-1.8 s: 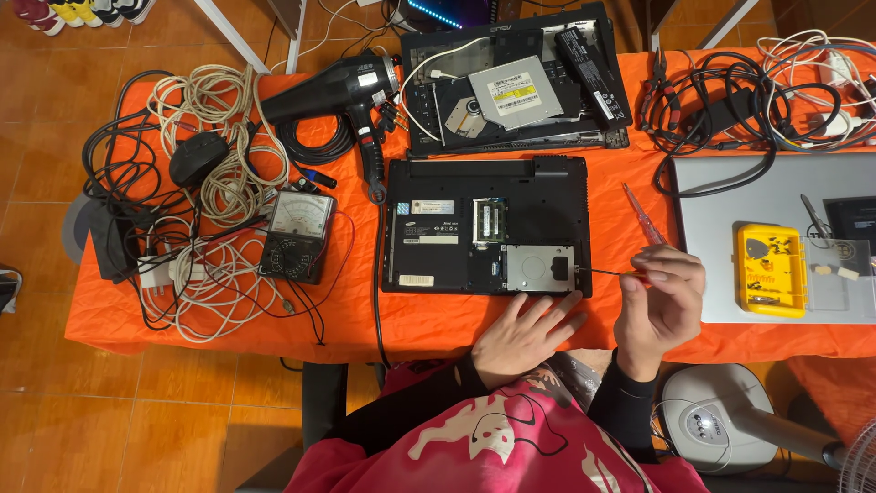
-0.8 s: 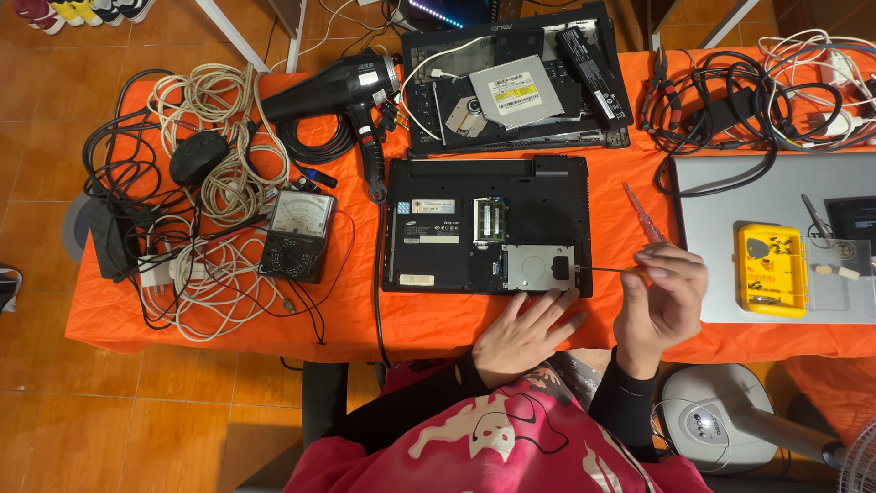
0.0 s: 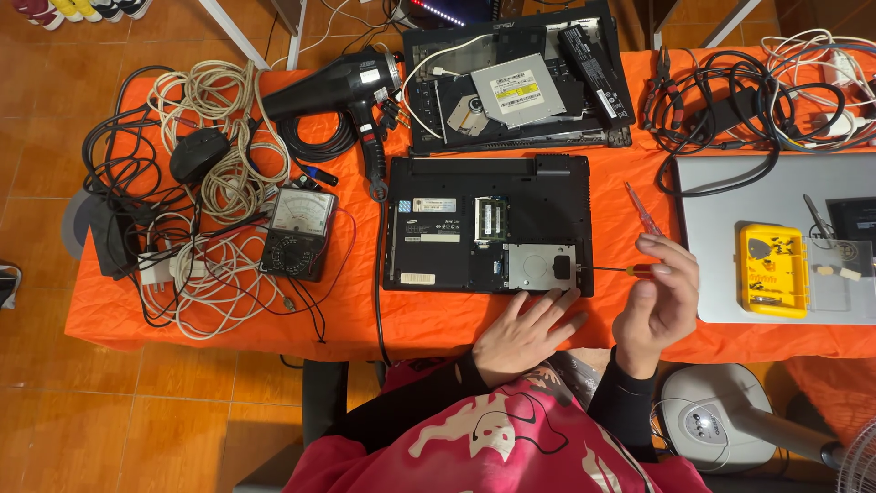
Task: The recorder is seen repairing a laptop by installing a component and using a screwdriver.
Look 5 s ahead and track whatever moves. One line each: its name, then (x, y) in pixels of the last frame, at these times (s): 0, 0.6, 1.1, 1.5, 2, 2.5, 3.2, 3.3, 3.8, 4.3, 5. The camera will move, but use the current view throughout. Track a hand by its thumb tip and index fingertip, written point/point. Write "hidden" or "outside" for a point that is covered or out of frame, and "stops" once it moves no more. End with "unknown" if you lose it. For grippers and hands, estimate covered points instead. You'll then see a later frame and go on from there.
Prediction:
right hand: (635, 275)/(656, 265) (620, 273)/(647, 269) (622, 275)/(646, 271) (620, 272)/(645, 271) (618, 271)/(642, 268) (616, 268)/(638, 267) (612, 267)/(634, 267) (611, 269)/(634, 267) (629, 276)/(646, 258) (621, 272)/(642, 266) (619, 272)/(641, 262)

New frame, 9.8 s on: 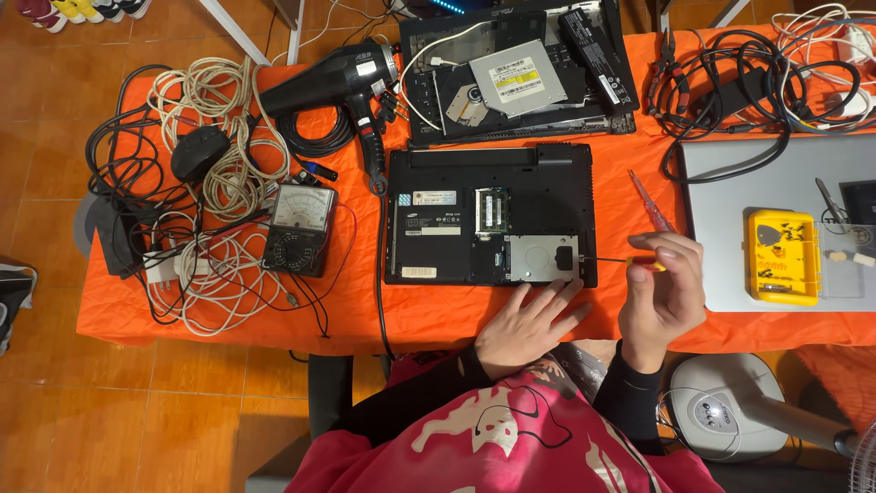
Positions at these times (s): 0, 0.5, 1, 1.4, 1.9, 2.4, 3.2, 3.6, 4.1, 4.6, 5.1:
right hand: (634, 261)/(655, 248) (637, 269)/(664, 247) (634, 257)/(649, 243) (636, 258)/(660, 242) (639, 260)/(660, 242) (641, 258)/(664, 242) (642, 254)/(678, 232) (641, 255)/(674, 234) stops

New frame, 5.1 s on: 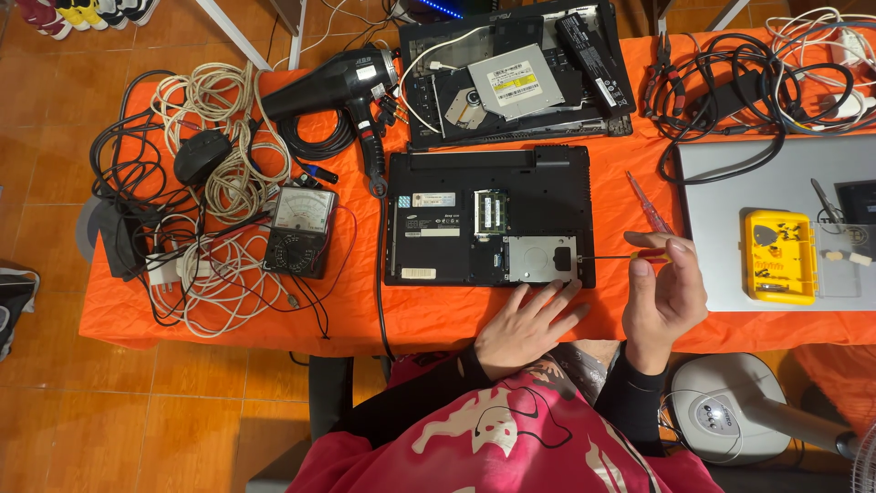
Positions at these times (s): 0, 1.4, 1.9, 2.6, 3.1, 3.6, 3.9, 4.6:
yellow and red handled screwdriver: (632, 256) (635, 257) (634, 258) (630, 256) (633, 257) (633, 255) (632, 255) (668, 263)
right hand: (634, 259)/(669, 237) (641, 262)/(672, 239) (636, 260)/(664, 243) (636, 259)/(665, 238) (634, 260)/(666, 241) (638, 261)/(673, 240) (639, 262)/(673, 240) (681, 266)/(749, 246)

